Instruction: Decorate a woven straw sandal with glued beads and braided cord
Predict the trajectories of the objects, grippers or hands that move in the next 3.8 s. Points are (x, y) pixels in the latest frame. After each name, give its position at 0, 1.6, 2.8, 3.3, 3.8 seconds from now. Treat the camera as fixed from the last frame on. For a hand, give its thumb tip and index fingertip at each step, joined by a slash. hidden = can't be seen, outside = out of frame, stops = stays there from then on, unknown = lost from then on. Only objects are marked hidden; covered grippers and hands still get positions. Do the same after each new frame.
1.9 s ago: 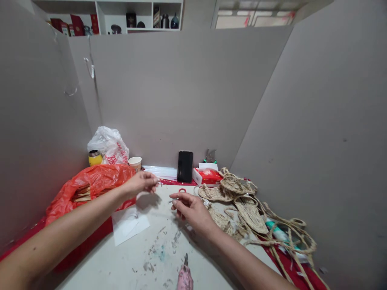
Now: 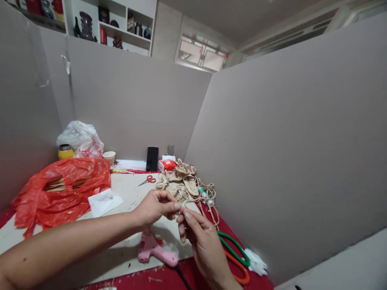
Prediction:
pink hot glue gun: (154, 249) (154, 249) (146, 247) (198, 206) (195, 204)
left hand: (184, 206)/(178, 209) (225, 213)/(213, 222) (139, 199)/(138, 195) (148, 222)/(156, 214) (114, 246)/(115, 250)
right hand: (184, 212)/(177, 215) (270, 243)/(229, 215) (174, 269)/(162, 257) (211, 222)/(206, 215) (205, 214)/(203, 209)

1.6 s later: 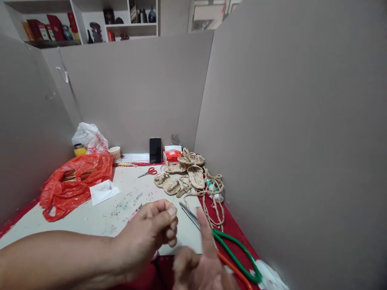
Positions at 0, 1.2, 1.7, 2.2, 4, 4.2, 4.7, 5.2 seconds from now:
pink hot glue gun: (137, 213) (134, 235) (190, 200) (194, 198) stops
left hand: (179, 208)/(170, 217) (132, 190)/(133, 186) (133, 211)/(144, 205) (95, 228)/(98, 232) (116, 140)/(116, 140) unknown
right hand: (244, 251)/(209, 211) (151, 259)/(142, 245) (197, 218)/(198, 210) (201, 209)/(203, 203) (108, 219)/(104, 213) (105, 219)/(104, 212) (63, 254)/(85, 224) (92, 245)/(109, 218)

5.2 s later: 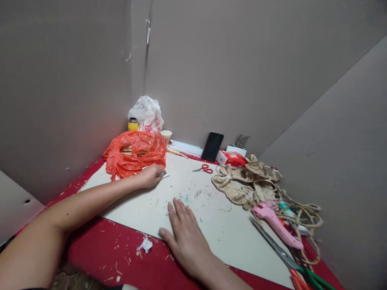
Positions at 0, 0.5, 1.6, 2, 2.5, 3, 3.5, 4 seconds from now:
white tissue sheet: (162, 174) (164, 177) (183, 206) (191, 218) (272, 182) (255, 185) stops
right hand: (163, 227)/(171, 203) (179, 211)/(174, 204) (184, 230)/(180, 230) (207, 217)/(201, 213) (247, 191)/(244, 181) (203, 203)/(201, 214) (203, 204)/(204, 213) (212, 195)/(211, 205)

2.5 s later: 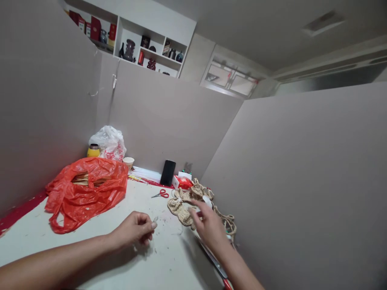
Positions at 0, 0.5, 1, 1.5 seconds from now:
white tissue sheet: (207, 202) (199, 206) stops
left hand: (158, 223)/(150, 232) (157, 235)/(146, 240) (153, 232)/(144, 242) (148, 215)/(142, 231)
right hand: (188, 213)/(187, 203) (155, 231)/(153, 244) (156, 232)/(156, 242) (164, 221)/(163, 232)

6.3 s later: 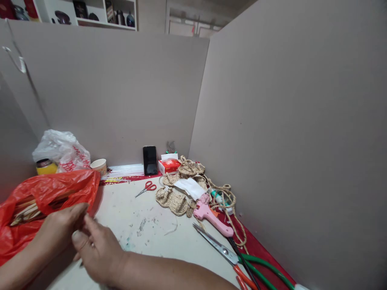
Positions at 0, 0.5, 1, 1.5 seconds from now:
right hand: (75, 235)/(77, 226) (82, 226)/(79, 218) (66, 251)/(79, 218) (72, 254)/(70, 272)

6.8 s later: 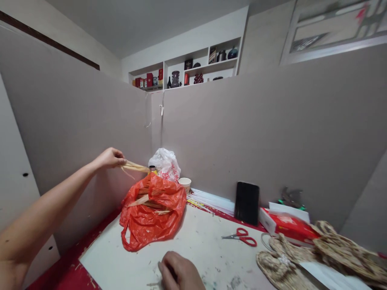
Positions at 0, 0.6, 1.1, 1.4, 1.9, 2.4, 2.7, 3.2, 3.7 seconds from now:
red plastic bag of straw: (152, 209) (152, 209) (153, 210) (155, 206) (157, 206) (154, 211) (158, 206) (157, 195) (156, 197)
bundle of straw strips: (135, 168) (179, 248) (181, 230) (181, 232) (180, 233) (179, 234) (180, 233) (184, 229) (191, 227)
left hand: (129, 163)/(124, 166) (183, 241)/(183, 237) (138, 184)/(137, 181) (135, 172)/(134, 170) (142, 200)/(144, 186) (127, 223)/(133, 226) (144, 200)/(146, 199) (156, 181)/(155, 176) (155, 189)/(154, 186)

